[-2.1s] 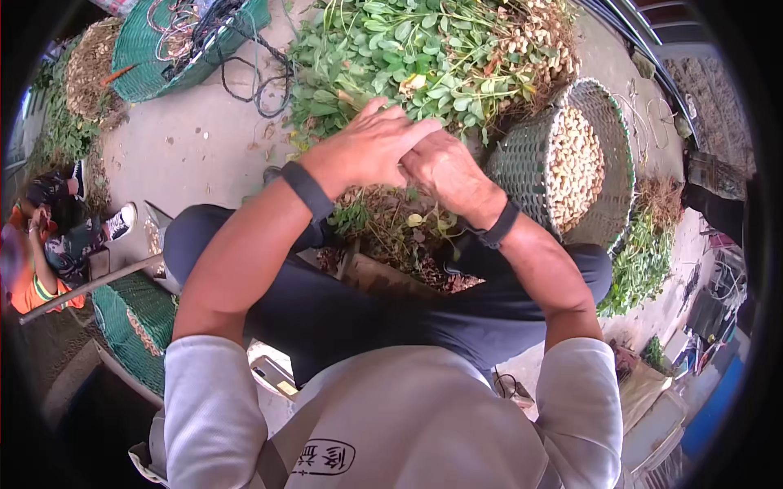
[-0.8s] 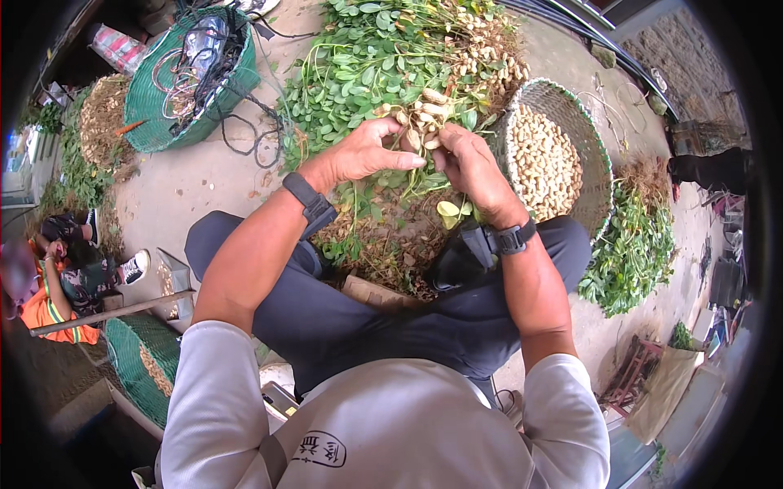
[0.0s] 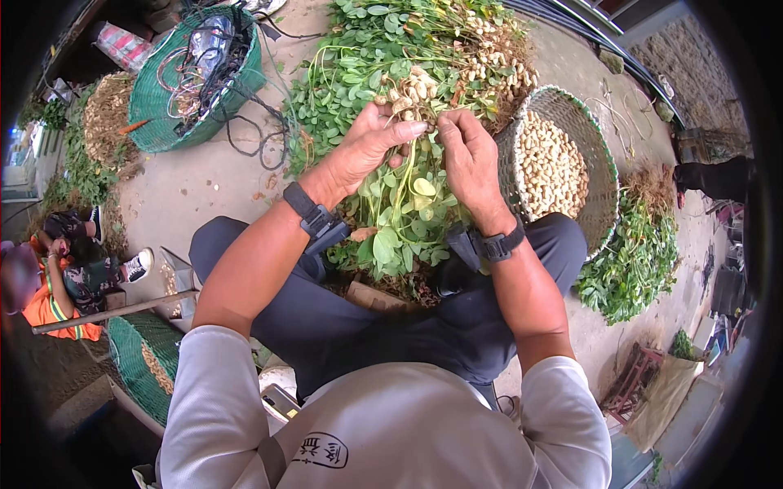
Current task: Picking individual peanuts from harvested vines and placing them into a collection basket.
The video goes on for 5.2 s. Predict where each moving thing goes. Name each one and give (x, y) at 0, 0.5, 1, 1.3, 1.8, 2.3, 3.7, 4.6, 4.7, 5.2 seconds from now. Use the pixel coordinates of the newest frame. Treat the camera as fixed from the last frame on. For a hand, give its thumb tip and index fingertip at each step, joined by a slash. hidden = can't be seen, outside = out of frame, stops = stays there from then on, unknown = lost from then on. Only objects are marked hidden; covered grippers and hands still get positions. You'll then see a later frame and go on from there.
leafy peanut vine with pods: (404, 165) (399, 162) (390, 156) (395, 160) (397, 163) (392, 162) (380, 173) (392, 184) (393, 185) (402, 192)
left hand: (419, 127)/(417, 109) (409, 131)/(404, 110) (416, 115)/(418, 98) (414, 113)/(421, 106) (414, 116)/(421, 121) (409, 118)/(416, 121) (402, 132)/(408, 139) (436, 147)/(446, 140) (439, 149)/(446, 145) (444, 147)/(445, 159)
right hand: (443, 124)/(440, 127) (428, 139)/(435, 141) (403, 159)/(410, 138) (415, 144)/(428, 138) (425, 140)/(433, 131) (407, 147)/(404, 155) (540, 121)/(553, 120) (453, 118)/(449, 122) (456, 111)/(450, 118) (454, 109)/(456, 130)

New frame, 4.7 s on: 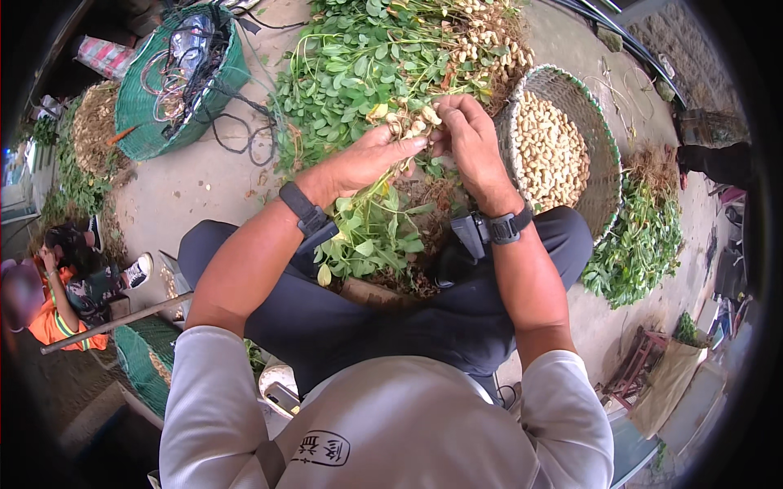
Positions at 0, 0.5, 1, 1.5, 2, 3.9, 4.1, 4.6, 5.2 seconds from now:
leafy peanut vine with pods: (379, 181) (389, 187) (373, 192) (372, 186) (380, 174) (350, 159) (335, 158) (333, 157) (351, 165)
left hand: (426, 140)/(435, 134) (431, 137)/(434, 149) (402, 138)/(406, 160) (400, 125)/(414, 141) (399, 119)/(406, 128) (405, 134)/(395, 112) (394, 120)/(380, 103) (389, 123)/(375, 102) (406, 135)/(395, 111)
right hand: (444, 98)/(437, 105) (442, 96)/(445, 117) (508, 82)/(497, 93) (419, 126)/(422, 141) (423, 131)/(427, 133) (409, 130)/(417, 143) (403, 165)/(412, 170) (517, 115)/(534, 105) (423, 130)/(428, 126)

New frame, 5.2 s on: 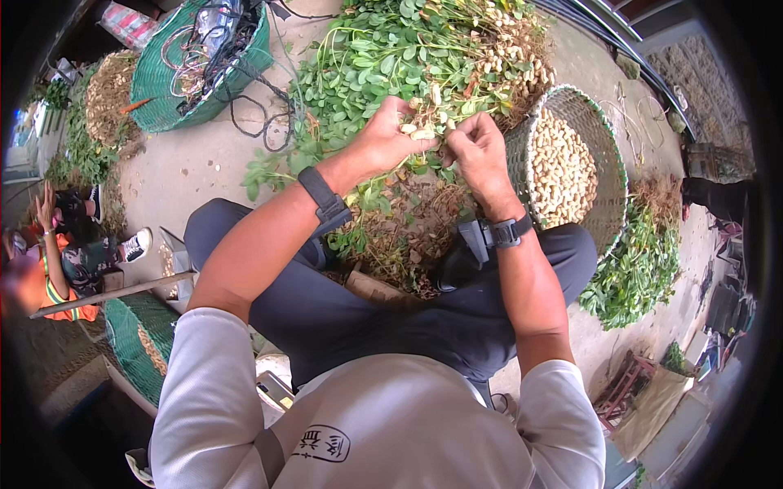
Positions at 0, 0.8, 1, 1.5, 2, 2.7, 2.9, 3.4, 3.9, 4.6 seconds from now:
leafy peanut vine with pods: (373, 159) (375, 152) (371, 151) (374, 160) (374, 162) (397, 177) (396, 179) (397, 181) (405, 178) (381, 153)
left hand: (431, 136)/(422, 112) (426, 126)/(419, 106) (417, 125)/(404, 105) (429, 132)/(422, 112) (439, 138)/(424, 117) (430, 119)/(440, 116) (432, 122)/(442, 118) (440, 122)/(447, 129) (434, 120)/(438, 125) (436, 136)/(445, 122)
right hand: (448, 133)/(452, 130) (513, 127)/(532, 134) (537, 121)/(533, 118) (458, 116)/(441, 137) (458, 117)/(451, 136) (443, 129)/(443, 136) (434, 141)/(445, 146) (451, 127)/(455, 136) (517, 116)/(505, 121) (441, 176)/(462, 182)

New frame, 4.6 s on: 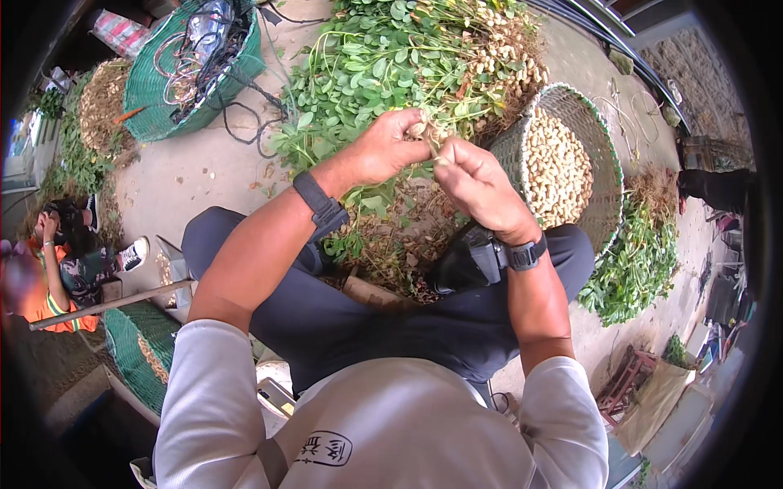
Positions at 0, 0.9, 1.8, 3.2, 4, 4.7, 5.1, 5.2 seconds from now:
leafy peanut vine with pods: (373, 159) (335, 151) (376, 181) (392, 193) (369, 193) (367, 191) (363, 202) (358, 202)
left hand: (429, 140)/(438, 125) (413, 146)/(400, 126) (424, 132)/(411, 135) (393, 109)/(387, 110) (378, 104)/(395, 98) (424, 143)/(411, 134) (374, 111)/(393, 104) (374, 115)/(392, 113)
right hand: (434, 181)/(455, 187) (418, 143)/(437, 162) (428, 151)/(442, 159) (424, 168)/(422, 173) (473, 139)/(455, 139) (435, 144)/(449, 156) (593, 121)/(583, 137) (601, 131)/(602, 137)

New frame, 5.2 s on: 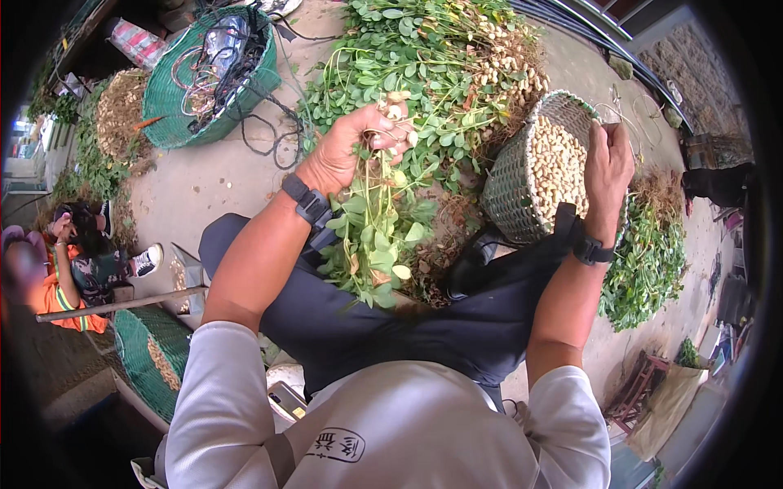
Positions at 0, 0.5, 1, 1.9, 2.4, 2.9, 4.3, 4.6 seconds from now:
leafy peanut vine with pods: (374, 198) (394, 203) (387, 228) (385, 232) (369, 212) (664, 216) hidden hidden
left hand: (389, 119)/(405, 117) (414, 120)/(429, 130) (402, 128)/(425, 166) (400, 166)/(403, 171) (316, 105)/(336, 118) (448, 105)/(461, 47) (275, 123)/(277, 122) (241, 129)/(250, 120)
right hand: (595, 127)/(598, 134) (434, 155)/(441, 166) (427, 163)/(421, 162) (413, 184)/(416, 192) (358, 269)/(368, 214) (679, 209)/(695, 195) (521, 138)/(529, 117) (338, 210)/(339, 181)

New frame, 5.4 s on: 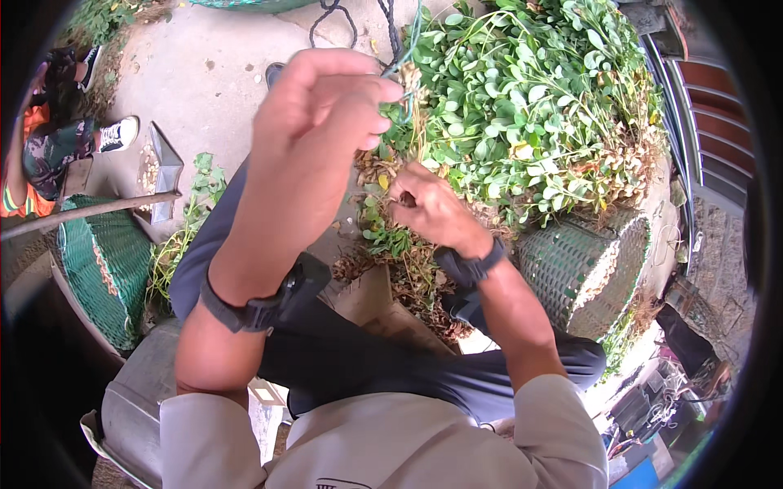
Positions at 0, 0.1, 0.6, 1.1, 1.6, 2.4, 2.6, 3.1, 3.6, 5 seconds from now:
dry peanut stem: (401, 177) (414, 200) (557, 230) (587, 270) (655, 390) hidden hidden hidden hidden hidden
small leafy peanut vine: hidden hidden hidden hidden hidden (589, 118) (587, 115) (524, 171) (509, 243) (501, 224)
left hand: (371, 91)/(380, 70) (422, 128)/(427, 104) (560, 227)/(560, 224) (566, 266)/(570, 246) (543, 243)/(539, 235) (525, 240)/(523, 227) (529, 246)/(528, 230) (557, 229)/(565, 207) (542, 218)/(539, 209) (554, 213)/(526, 209)
right hand: (401, 206)/(403, 197) (416, 224)/(425, 216) (535, 270)/(558, 238) (578, 297)/(559, 285) (644, 389)/(652, 398) (587, 157)/(602, 138) (594, 152)/(602, 132) (548, 213)/(550, 202) (516, 260)/(527, 254) (568, 205)/(546, 210)

